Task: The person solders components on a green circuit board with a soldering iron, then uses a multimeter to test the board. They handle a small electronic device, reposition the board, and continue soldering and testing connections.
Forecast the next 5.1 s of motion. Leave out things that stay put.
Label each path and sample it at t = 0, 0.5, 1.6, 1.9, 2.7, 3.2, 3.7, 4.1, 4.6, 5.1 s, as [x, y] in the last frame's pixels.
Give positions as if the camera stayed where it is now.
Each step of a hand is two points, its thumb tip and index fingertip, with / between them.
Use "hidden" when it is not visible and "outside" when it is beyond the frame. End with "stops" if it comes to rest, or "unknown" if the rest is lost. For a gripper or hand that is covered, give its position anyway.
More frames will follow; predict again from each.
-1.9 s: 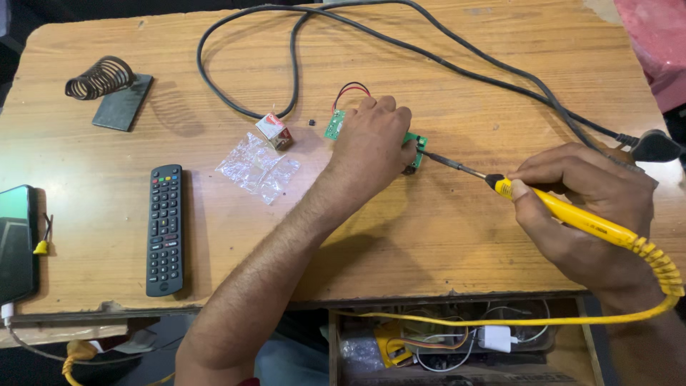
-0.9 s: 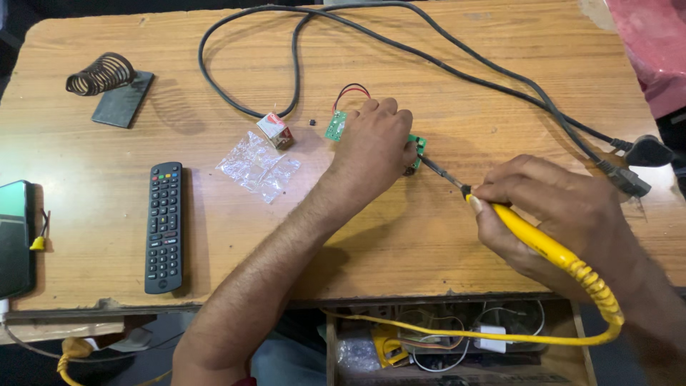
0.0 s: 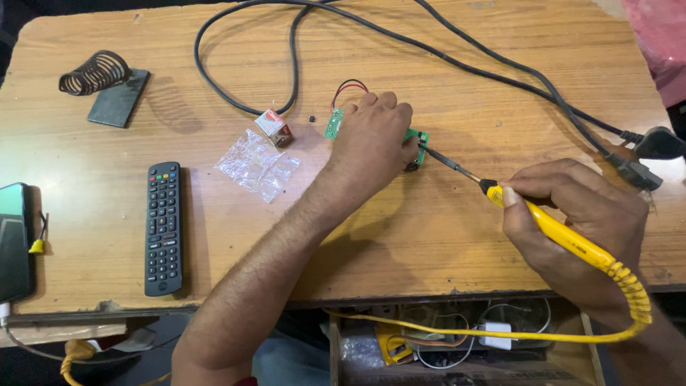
yellow soldering iron: [538, 219] [529, 221] [567, 78] [553, 73] [511, 120] [478, 131] [509, 122] [574, 157] [555, 172] [549, 173]
small red and white solder wire box: [274, 128] [274, 128] [274, 128] [274, 128] [397, 109] [419, 134] [376, 127] [383, 131] hidden hidden
left hand: [411, 141]/[398, 127] [411, 141]/[400, 127] [414, 154]/[424, 122] [368, 112]/[349, 79] [413, 103]/[408, 99] [439, 132]/[429, 121] [402, 121]/[392, 117] [398, 129]/[388, 124] [399, 131]/[390, 130] [398, 134]/[391, 130]
right hand: [505, 189]/[513, 187] [495, 199]/[499, 191] [576, 62]/[559, 71] [564, 60]/[552, 62] [475, 110]/[480, 94] [445, 135]/[446, 124] [482, 115]/[486, 105] [565, 145]/[567, 130] [552, 162]/[554, 158] [542, 162]/[543, 158]

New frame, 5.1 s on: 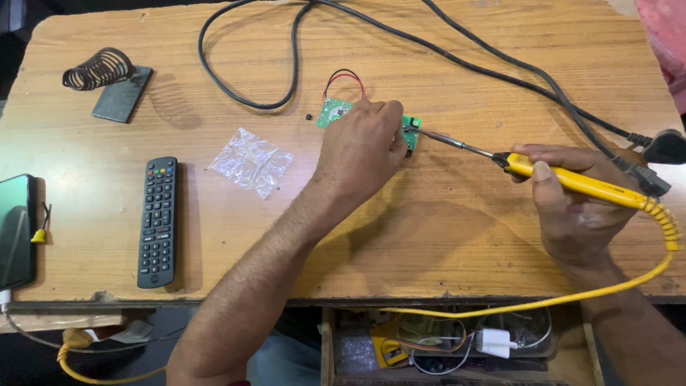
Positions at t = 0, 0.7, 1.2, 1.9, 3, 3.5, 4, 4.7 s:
yellow soldering iron: [547, 175] [542, 176] [523, 204] [525, 204] [524, 206] [539, 206] [535, 133] [440, 94]
green circuit board: [369, 124] [369, 124] [369, 124] [369, 124] [369, 124] [376, 128] [367, 127] [374, 148]
left hand: [395, 133]/[388, 129] [398, 136]/[393, 127] [397, 137]/[391, 128] [397, 138]/[390, 128] [400, 142]/[394, 130] [383, 124]/[373, 121] [368, 122]/[360, 120] [363, 127]/[357, 123]
right hand: [540, 163]/[540, 159] [535, 165]/[537, 158] [509, 190]/[510, 183] [507, 189]/[510, 185] [508, 189]/[513, 188] [526, 183]/[528, 189] [532, 154]/[533, 120] [418, 122]/[425, 95]

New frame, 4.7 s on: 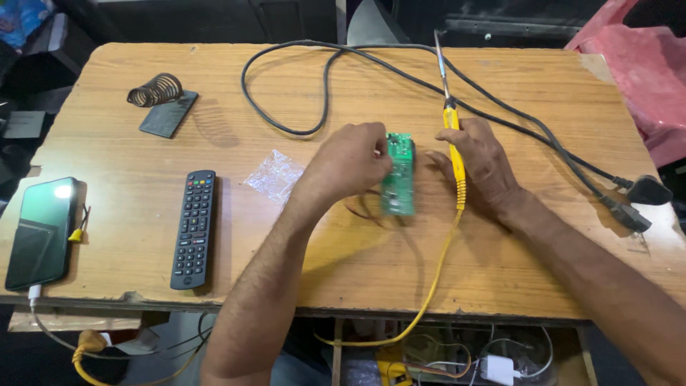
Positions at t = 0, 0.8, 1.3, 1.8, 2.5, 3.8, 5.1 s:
yellow soldering iron: [453, 133] [457, 162] [539, 115] [513, 167] [494, 166] [479, 175] [483, 173]
green circuit board: [399, 174] [413, 156] stops
left hand: [385, 157]/[379, 153] [375, 136]/[372, 135] [375, 137]/[376, 131] [376, 138]/[372, 132] stops
right hand: [432, 156]/[441, 133] [438, 199]/[442, 166] [523, 118]/[531, 96] [504, 164]/[494, 156] [489, 159]/[477, 153] [467, 173]/[463, 158] [471, 170]/[467, 155]

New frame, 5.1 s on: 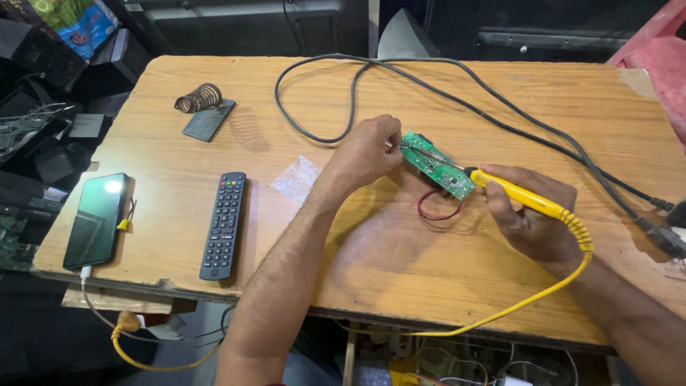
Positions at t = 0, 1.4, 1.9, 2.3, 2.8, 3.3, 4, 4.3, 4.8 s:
yellow soldering iron: [504, 187] [502, 185] [514, 185] [508, 186] [506, 186] [506, 183] [525, 182] [505, 169] [297, 146]
small red and white solder wire box: [389, 146] [392, 144] [375, 136] hidden hidden hidden hidden hidden hidden
left hand: [396, 148]/[392, 144] [399, 148]/[393, 144] [383, 135]/[378, 133] [331, 124]/[327, 121] [306, 121]/[308, 117] [287, 124]/[286, 120] [283, 125]/[280, 114] [281, 112]/[277, 108] [277, 182]/[248, 142]
right hand: [491, 182]/[488, 168] [488, 181]/[486, 167] [502, 178]/[497, 165] [497, 178]/[492, 166] [493, 180]/[489, 167] [493, 177]/[490, 164] [516, 175]/[511, 161] [487, 173]/[490, 151] [261, 166]/[247, 130]

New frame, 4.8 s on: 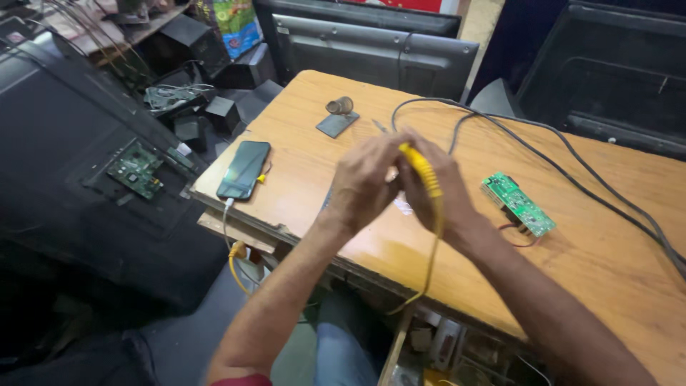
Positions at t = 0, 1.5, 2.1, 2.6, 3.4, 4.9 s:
yellow soldering iron: [412, 157] [323, 117] stops
green circuit board: [520, 205] [517, 206] [533, 184] [545, 152] [551, 179] [551, 177]
left hand: [409, 171]/[408, 136] [306, 118]/[309, 112] [507, 184]/[495, 172] [545, 179]/[542, 162] [534, 190]/[542, 163] [538, 204]/[533, 163]
right hand: [400, 158]/[399, 131] [518, 236]/[546, 206] [538, 213]/[535, 202] [526, 192]/[553, 180] [617, 195]/[610, 194] [608, 190]/[609, 170]

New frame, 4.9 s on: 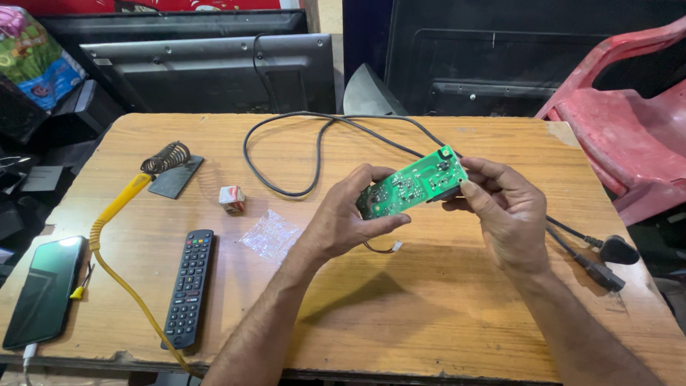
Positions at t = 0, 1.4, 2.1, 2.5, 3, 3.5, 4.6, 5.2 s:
green circuit board: [414, 184] [415, 204] [416, 202] [412, 203] [407, 184] [402, 182] hidden hidden
left hand: [408, 222]/[393, 174] [386, 182]/[416, 228] [382, 179]/[414, 224] [380, 181]/[408, 224] [400, 212]/[384, 179] [395, 213]/[382, 171] unknown

